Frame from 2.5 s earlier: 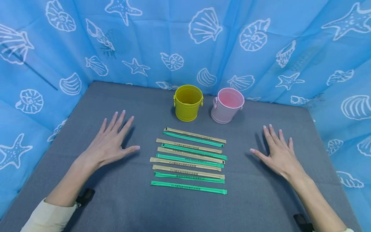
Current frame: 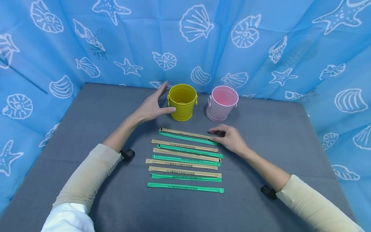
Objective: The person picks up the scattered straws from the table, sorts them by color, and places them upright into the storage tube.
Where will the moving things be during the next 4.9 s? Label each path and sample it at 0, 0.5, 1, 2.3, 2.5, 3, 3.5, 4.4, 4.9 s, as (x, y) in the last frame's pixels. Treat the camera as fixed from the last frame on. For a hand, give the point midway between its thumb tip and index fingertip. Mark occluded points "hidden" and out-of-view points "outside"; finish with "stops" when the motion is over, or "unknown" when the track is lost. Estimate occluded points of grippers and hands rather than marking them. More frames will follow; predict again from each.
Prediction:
tan paper-wrapped straw: (189, 135) (189, 134) (188, 132) (207, 109) (211, 97) (206, 91) (200, 94) (196, 93) (197, 92)
left hand: (175, 95) (182, 93) stops
right hand: (212, 135) (210, 136) (211, 136) (235, 105) (238, 96) (231, 88) (220, 89) (209, 86) (212, 84)

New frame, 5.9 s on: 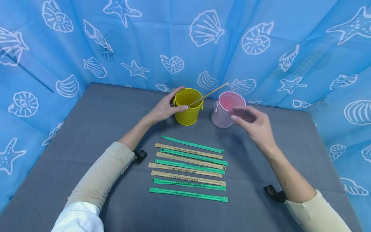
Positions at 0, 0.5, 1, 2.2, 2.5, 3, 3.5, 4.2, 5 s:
tan paper-wrapped straw: (188, 151) (188, 151) (188, 151) (188, 151) (189, 150) (196, 138) (207, 118) (215, 105) (211, 100)
right hand: (236, 112) (230, 133) (224, 145) (215, 156) (217, 155) (224, 145) (237, 124) (246, 107) (232, 98)

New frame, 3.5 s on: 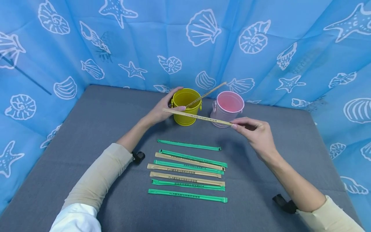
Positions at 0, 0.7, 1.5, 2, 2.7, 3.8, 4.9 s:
tan paper-wrapped straw: (205, 119) (213, 105) (209, 100) (204, 94) (196, 87) stops
right hand: (236, 124) (244, 106) (230, 98) (221, 86) (212, 76) (221, 84) (228, 119)

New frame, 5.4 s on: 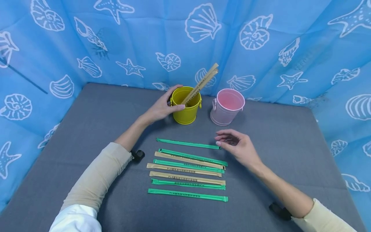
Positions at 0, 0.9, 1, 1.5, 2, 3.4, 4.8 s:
tan paper-wrapped straw: (190, 160) (190, 160) (190, 160) (189, 161) (190, 161) (218, 103) (204, 91)
right hand: (221, 139) (215, 160) (214, 162) (210, 165) (212, 163) (244, 100) (219, 79)

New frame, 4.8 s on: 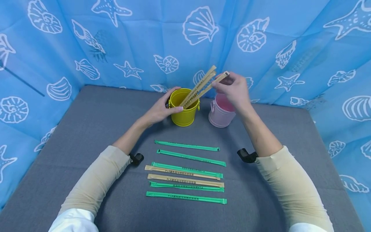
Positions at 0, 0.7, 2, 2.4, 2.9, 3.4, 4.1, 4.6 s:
tan paper-wrapped straw: (202, 93) (195, 88) stops
right hand: (217, 81) (203, 78) (212, 82) (218, 89) (224, 105) (224, 130) (211, 160) (203, 173)

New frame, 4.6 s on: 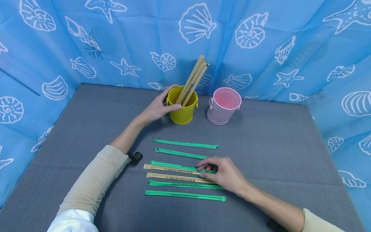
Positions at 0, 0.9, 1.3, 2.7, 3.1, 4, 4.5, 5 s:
tan paper-wrapped straw: (181, 171) (181, 171) (180, 171) (209, 111) (215, 96) (200, 89) (197, 85) (194, 86)
right hand: (202, 171) (197, 175) (199, 174) (235, 114) (236, 97) (214, 83) (211, 77) (203, 81)

